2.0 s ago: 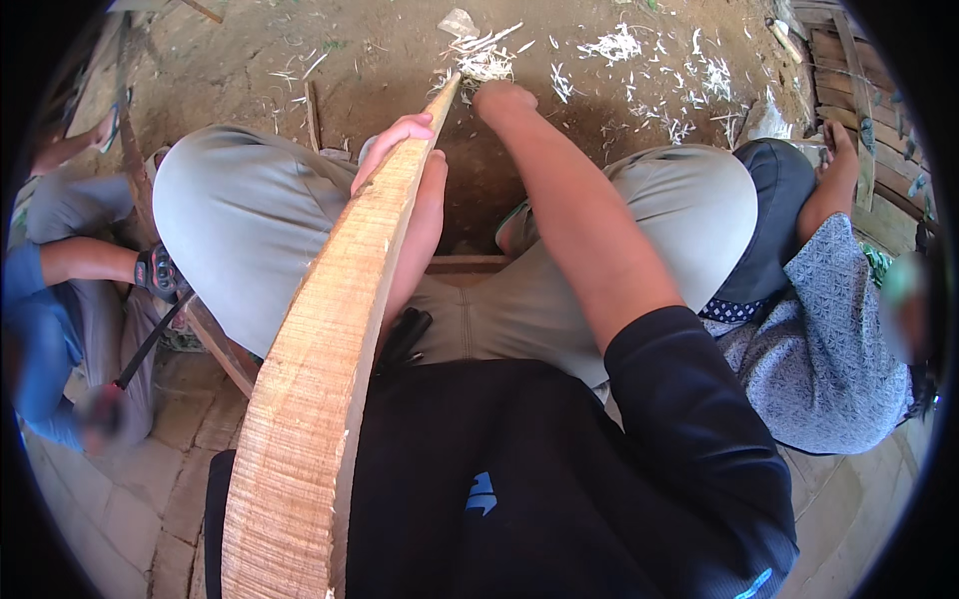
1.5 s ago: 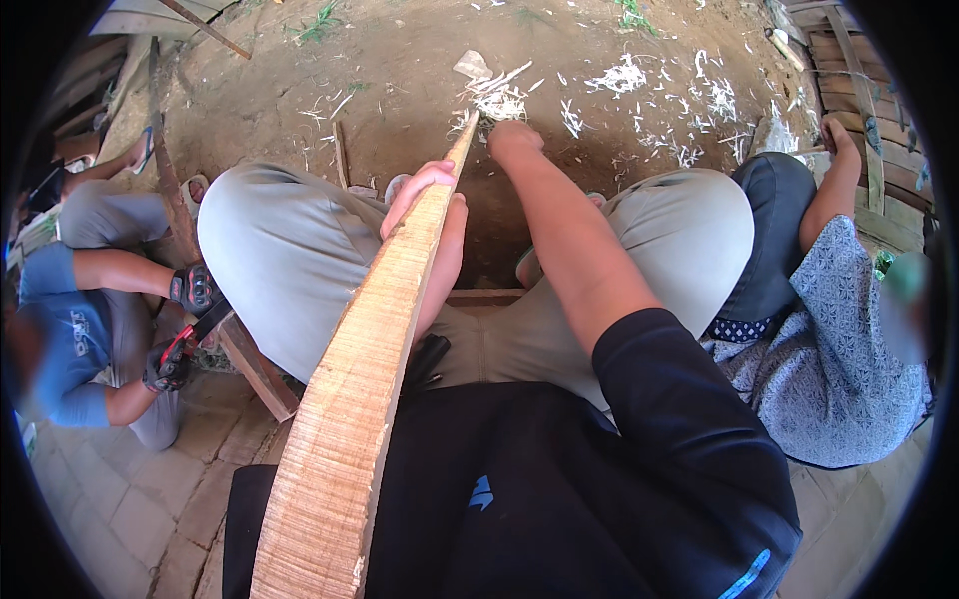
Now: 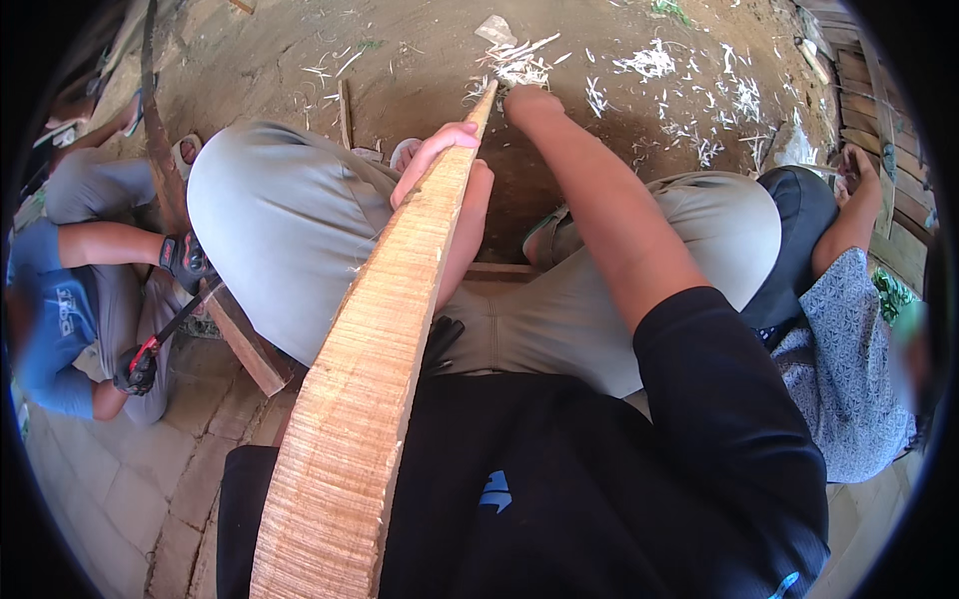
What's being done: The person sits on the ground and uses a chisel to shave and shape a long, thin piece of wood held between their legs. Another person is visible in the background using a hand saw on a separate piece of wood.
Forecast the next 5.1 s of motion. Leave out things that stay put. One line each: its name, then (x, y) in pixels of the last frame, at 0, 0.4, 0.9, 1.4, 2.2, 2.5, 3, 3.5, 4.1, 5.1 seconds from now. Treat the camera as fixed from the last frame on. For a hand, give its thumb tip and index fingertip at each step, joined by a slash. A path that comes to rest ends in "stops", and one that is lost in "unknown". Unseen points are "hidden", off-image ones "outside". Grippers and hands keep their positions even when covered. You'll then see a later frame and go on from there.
long pale wooden stave: (399, 277) (406, 281) (402, 281) (415, 274) (400, 269) (400, 264) (395, 262) (412, 271) (422, 280) (394, 246)
right hand: (516, 104)/(520, 104) (528, 118)/(531, 122) (518, 123)/(522, 119) (526, 117)/(528, 117) (532, 122)/(532, 121) (524, 117)/(526, 116) (518, 116)/(524, 112) (524, 115)/(524, 114) (560, 109)/(559, 108) (534, 105)/(531, 104)

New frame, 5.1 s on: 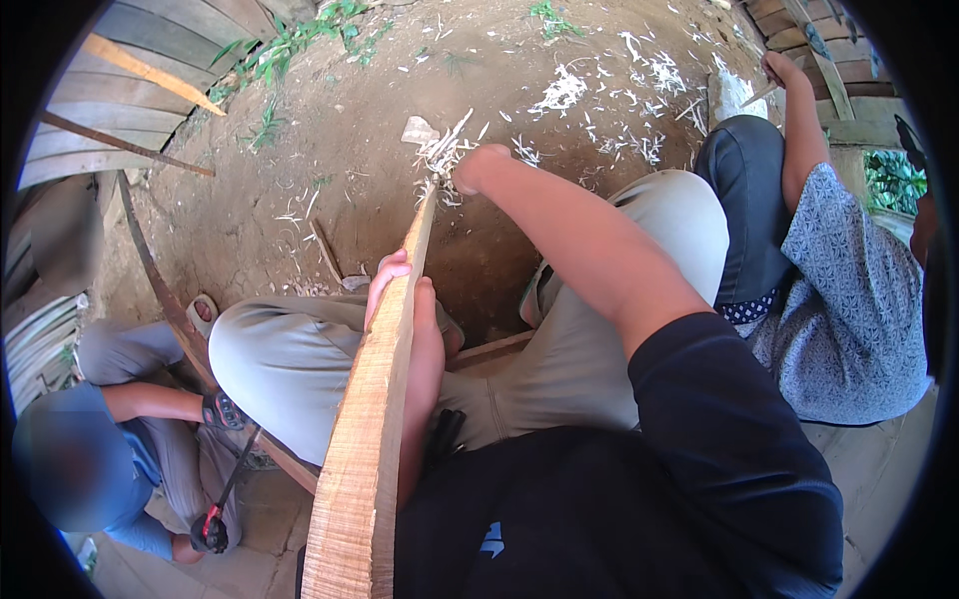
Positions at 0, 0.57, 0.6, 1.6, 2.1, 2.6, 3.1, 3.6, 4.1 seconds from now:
long pale wooden stave: (382, 367) (399, 381) (400, 382) (431, 392) (431, 386) (430, 383) (424, 383) (424, 381) (412, 385)
right hand: (476, 186)/(475, 185) (473, 201)/(471, 193) (477, 206)/(476, 200) (496, 175)/(499, 168) (472, 169)/(483, 163) (480, 179)/(502, 175) (487, 192)/(495, 187) (475, 192)/(478, 190) (476, 194)/(476, 188)

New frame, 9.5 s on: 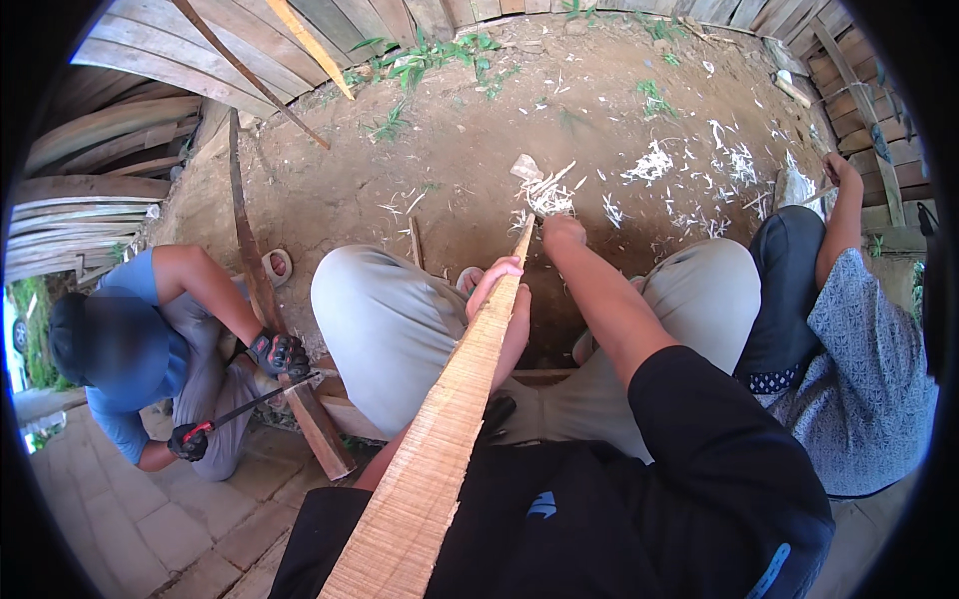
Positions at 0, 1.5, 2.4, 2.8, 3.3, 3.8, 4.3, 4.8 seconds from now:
long pale wooden stave: (469, 371) (475, 385) (472, 393) (475, 396) (479, 392) (484, 394) (488, 396) (492, 393)
curved knife with pale handle: (541, 222) (562, 222) (557, 222) stops
left hand: (521, 288)/(519, 275) (537, 300)/(530, 278) (532, 304)/(531, 289) (531, 313)/(530, 297) (527, 305)/(525, 288) (522, 303)/(517, 285) stops
right hand: (553, 237)/(557, 230) (577, 235)/(580, 228) (569, 233)/(572, 229) (567, 243)/(568, 241) (572, 245)/(576, 242) (572, 244)/(574, 239) (570, 246)/(573, 232) (574, 237)/(575, 235)

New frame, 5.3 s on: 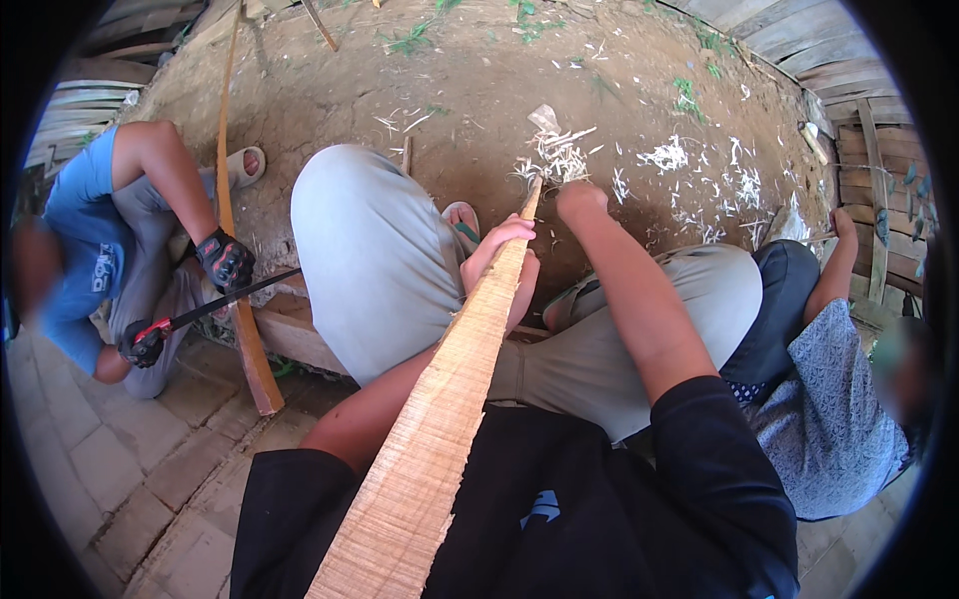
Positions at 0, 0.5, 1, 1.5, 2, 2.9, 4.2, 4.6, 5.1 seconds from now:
long pale wooden stave: (472, 337) (475, 335) (467, 335) (462, 332) (470, 327) (471, 333) (498, 344) (518, 373) (500, 356)
curved knife with pale handle: (554, 187) (550, 186) (559, 186) (547, 187) (554, 186) (556, 181) hidden (607, 160) (601, 144)
left hand: (526, 256)/(529, 235) (526, 254)/(530, 232) (530, 251)/(533, 230) (524, 249)/(529, 227) (528, 248)/(531, 228) (528, 252)/(531, 231) (540, 246)/(536, 230) (552, 266)/(541, 231) (536, 254)/(534, 231)
right hand: (570, 210)/(572, 206) (560, 196)/(562, 196) (580, 207)/(574, 205) (563, 211)/(566, 211) (565, 195)/(567, 195) (574, 207)/(575, 204) (596, 175)/(600, 174) (609, 166)/(613, 152) (613, 153)/(618, 138)

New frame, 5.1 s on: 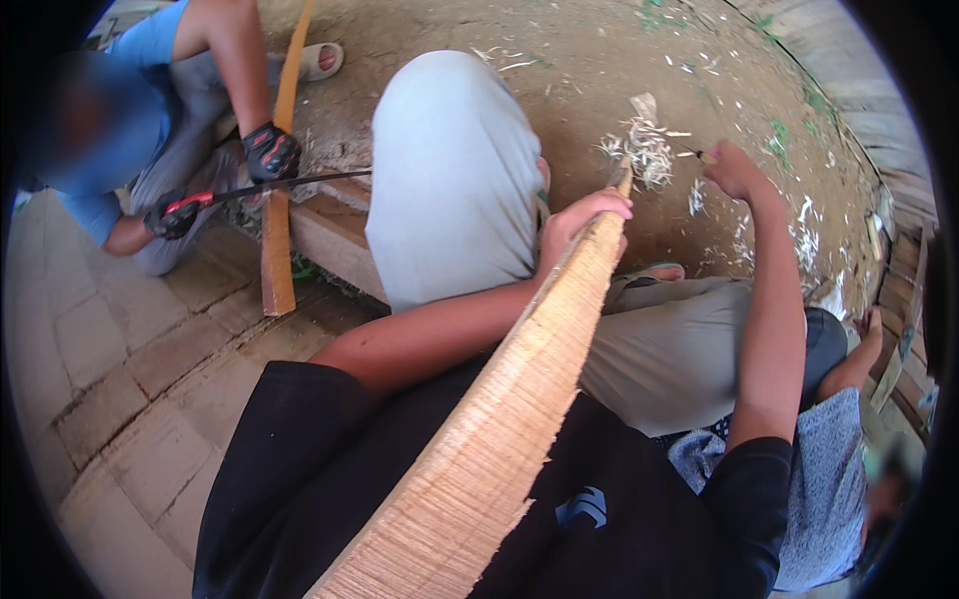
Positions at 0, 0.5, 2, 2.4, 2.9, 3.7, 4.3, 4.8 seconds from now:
long pale wooden stave: (551, 322) (532, 292) (554, 323) (561, 320) (576, 342) (532, 309) (523, 276) (527, 277)
curved knife with pale handle: (698, 154) (679, 156) (662, 180) (668, 172) (541, 116) (687, 90) (664, 170) (661, 178)
left hand: (618, 234)/(628, 212) (616, 231)/(630, 211) (629, 240)/(628, 216) (628, 238)/(628, 223) (643, 257)/(634, 223) (615, 233)/(629, 215) stops
right hand: (708, 168)/(716, 155) (691, 180)/(689, 170) (680, 178)/(684, 182) (680, 174)/(690, 176) (599, 128)/(588, 111) (717, 117)/(711, 109) (695, 181)/(689, 181) (692, 188)/(686, 189)

